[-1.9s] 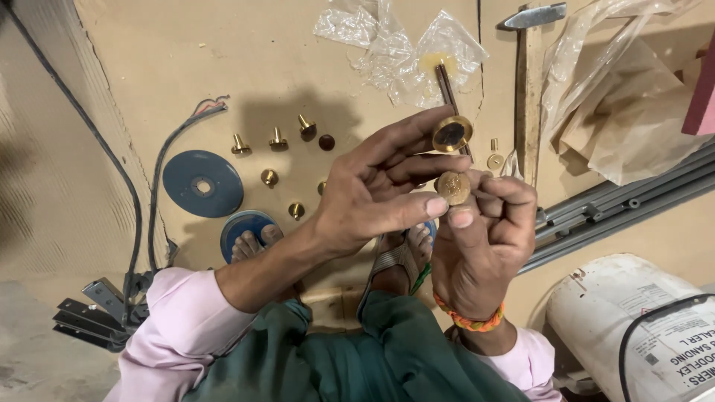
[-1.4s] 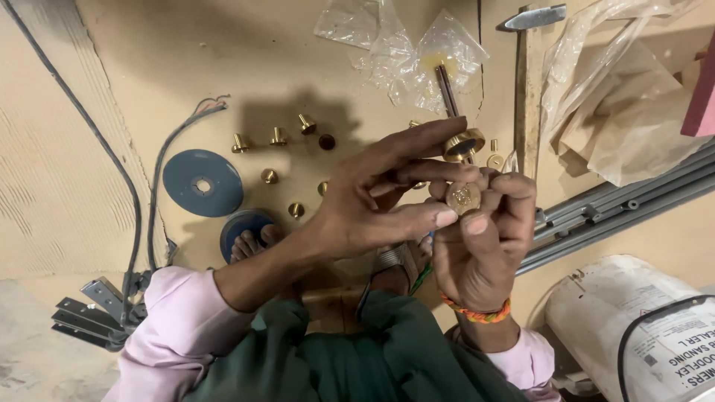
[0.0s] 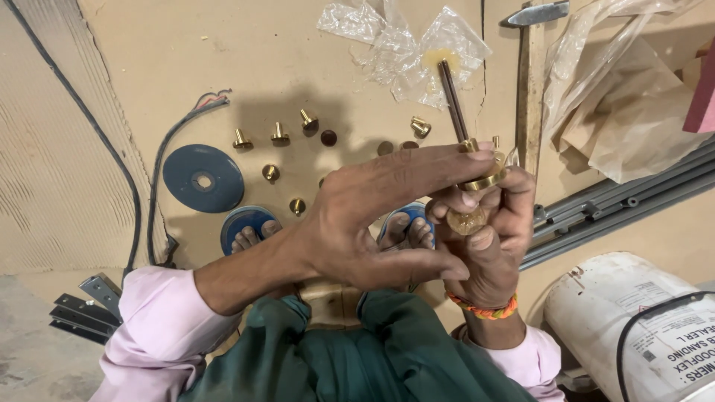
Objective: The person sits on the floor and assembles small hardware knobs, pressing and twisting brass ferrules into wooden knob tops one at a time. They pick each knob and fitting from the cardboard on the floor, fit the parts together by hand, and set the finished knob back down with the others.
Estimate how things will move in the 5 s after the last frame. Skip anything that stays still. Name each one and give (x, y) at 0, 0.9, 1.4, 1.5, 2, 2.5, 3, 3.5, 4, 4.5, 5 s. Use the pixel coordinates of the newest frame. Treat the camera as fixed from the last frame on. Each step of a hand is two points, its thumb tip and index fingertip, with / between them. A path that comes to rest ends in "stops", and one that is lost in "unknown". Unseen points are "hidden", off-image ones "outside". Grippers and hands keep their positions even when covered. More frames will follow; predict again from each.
brass knob base: (480, 174) (398, 188) (362, 214) (364, 214) (346, 213) (355, 215) (356, 221) (358, 215) (363, 221) stops
round wooden knob cap: (467, 218) (497, 224) (464, 228) (440, 226) (385, 215) (360, 220) (362, 222) (363, 219) (365, 228) stops
left hand: (452, 275)/(470, 170) (351, 235)/(385, 170) (320, 254)/(364, 193) (328, 252)/(368, 192) (324, 238)/(345, 199) (326, 238)/(341, 199) (334, 248)/(346, 208) (331, 237)/(354, 209) (330, 244)/(350, 210) (334, 241)/(346, 209) (344, 251)/(343, 210)
right hand: (486, 237)/(496, 182) (525, 246)/(514, 216) (473, 253)/(476, 210) (441, 246)/(458, 211) (383, 223)/(399, 200) (373, 222)/(375, 198) (379, 238)/(371, 209) (382, 236)/(386, 199) (387, 234)/(390, 206) (384, 236)/(387, 211) (383, 242)/(386, 223)

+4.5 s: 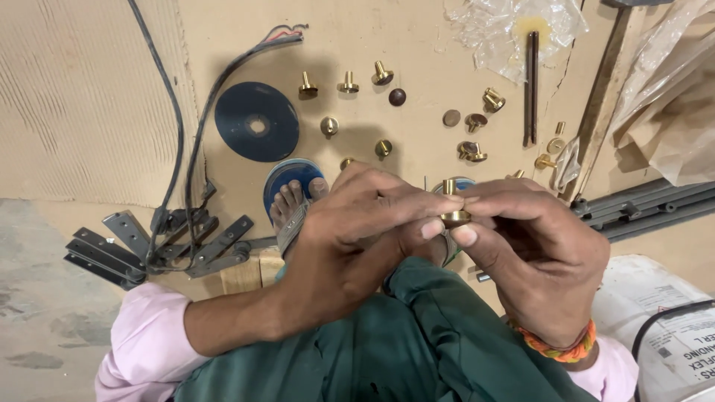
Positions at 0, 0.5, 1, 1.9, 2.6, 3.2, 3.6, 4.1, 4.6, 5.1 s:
brass knob base: (454, 214) (447, 214) (447, 213) (449, 200) (453, 204) (453, 190) (458, 194) (468, 205) (464, 220) (461, 229)
round wooden knob cap: (456, 222) (448, 224) (449, 216) (452, 203) (456, 207) (454, 200) (458, 202) (472, 213) (465, 228) (464, 238)
left hand: (427, 233)/(451, 200) (435, 246)/(443, 200) (438, 226)/(441, 206) (405, 182)/(426, 166) (212, 19)/outside (311, 103)/(312, 73) (395, 180)/(402, 146) (412, 210)/(416, 195) (436, 240)/(458, 204) (439, 251)/(440, 227)
right hand: (462, 230)/(475, 205) (456, 236)/(468, 217) (449, 234)/(464, 218) (470, 216)/(467, 190) (477, 218)/(466, 183) (459, 216)/(469, 179) (458, 217)/(467, 187) (486, 229)/(477, 191) (470, 238)/(474, 213) (467, 248)/(472, 218)

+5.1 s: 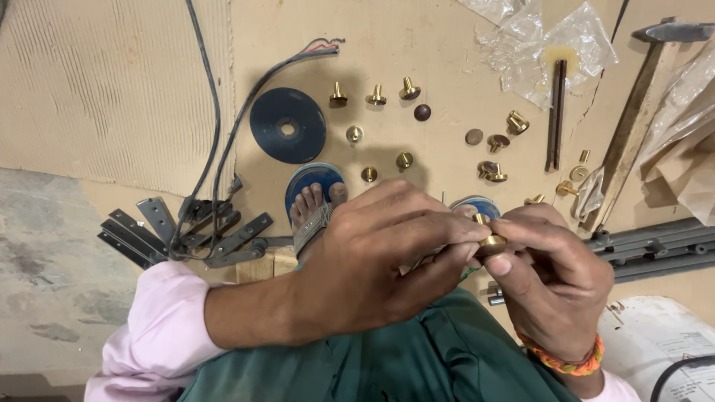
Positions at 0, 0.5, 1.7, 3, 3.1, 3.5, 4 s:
brass knob base: (489, 241) (481, 244) (483, 253) (487, 228) (488, 231) (518, 245) (528, 227)
round wooden knob cap: (492, 250) (484, 256) hidden hidden hidden hidden (528, 235)
left hand: (468, 258)/(470, 234) (462, 277)/(445, 228) (481, 238)/(455, 239) (491, 260)/(495, 185) (499, 260)/(505, 188) (546, 287)/(565, 227) (545, 282)/(560, 196)
right hand: (493, 262)/(501, 233) (484, 264)/(496, 237) (487, 272)/(500, 243) (497, 246)/(505, 217) (502, 252)/(507, 221) (523, 257)/(524, 231) (527, 241)/(541, 206)

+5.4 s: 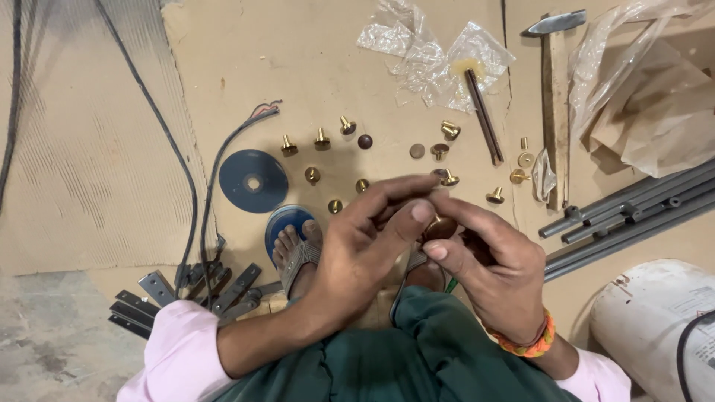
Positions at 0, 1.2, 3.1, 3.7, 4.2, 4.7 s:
brass knob base: (439, 224) (461, 215) hidden hidden hidden hidden
round wooden knob cap: (440, 230) (460, 222) hidden hidden hidden hidden
pink board with holes: outside outside outside (678, 127) hidden hidden
left hand: (418, 213)/(432, 183) (400, 219)/(404, 182) (700, 87)/(675, 63) (329, 157)/(322, 134) (173, 301)/(188, 295) (295, 257)/(292, 250)
right hand: (435, 245)/(440, 202) (477, 233)/(463, 208) outside (632, 187)/(637, 182) (425, 203)/(425, 192) (409, 198)/(399, 178)

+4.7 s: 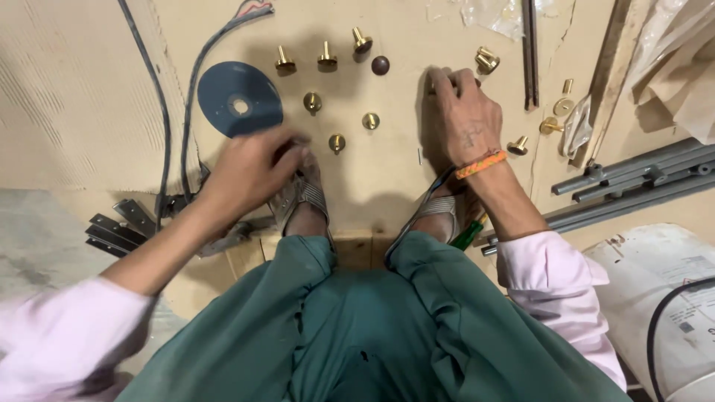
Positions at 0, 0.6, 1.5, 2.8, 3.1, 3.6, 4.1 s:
brass knob base: (371, 121) (399, 130) (421, 153) (421, 170) (423, 170) (421, 163) (406, 145)
round wooden knob cap: hidden hidden (432, 153) (417, 165) (420, 167) (417, 161) (408, 148)
left hand: (305, 159)/(301, 152) (382, 132)/(386, 126) (402, 168)/(427, 148) (416, 202)/(432, 158) (417, 200)/(438, 162) (407, 172)/(443, 158) (396, 154)/(422, 136)
right hand: (445, 103)/(437, 75) (442, 140)/(437, 141) (448, 169)/(457, 163) (443, 190)/(461, 166) (442, 190)/(460, 165) (446, 196)/(472, 153) (422, 165)/(436, 133)

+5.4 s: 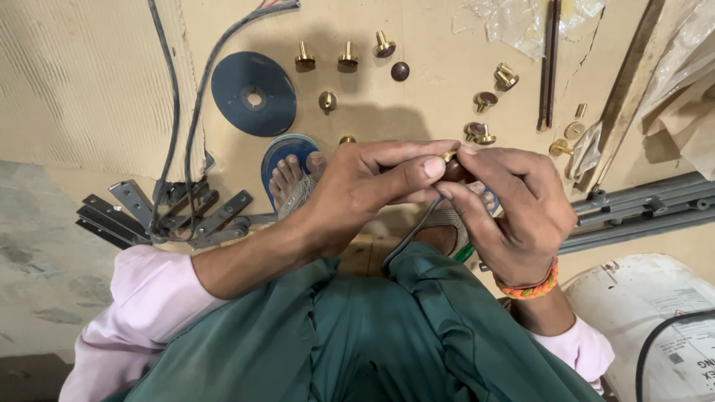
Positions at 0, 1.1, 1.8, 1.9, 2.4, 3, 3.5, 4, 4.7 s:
brass knob base: (449, 162) (449, 167) (451, 169) (451, 169) (455, 171) (455, 185) (454, 190) (453, 186) (433, 159)
round wooden knob cap: (454, 170) (453, 172) (453, 175) (453, 175) (458, 178) (457, 185) (459, 193) (458, 192) (442, 167)
left hand: (427, 167)/(450, 148) (426, 173)/(449, 153) (425, 176)/(448, 155) (426, 178)/(449, 155) (433, 184)/(453, 158) (428, 182)/(465, 173) (431, 188)/(460, 176) (432, 202)/(455, 168) (425, 176)/(434, 144)
right hand: (445, 181)/(468, 152) (449, 188)/(478, 159) (452, 191)/(477, 162) (452, 191)/(477, 161) (451, 192)/(483, 166) (476, 208)/(502, 173) (472, 211)/(478, 190) (469, 207)/(483, 193) (437, 177)/(454, 147)

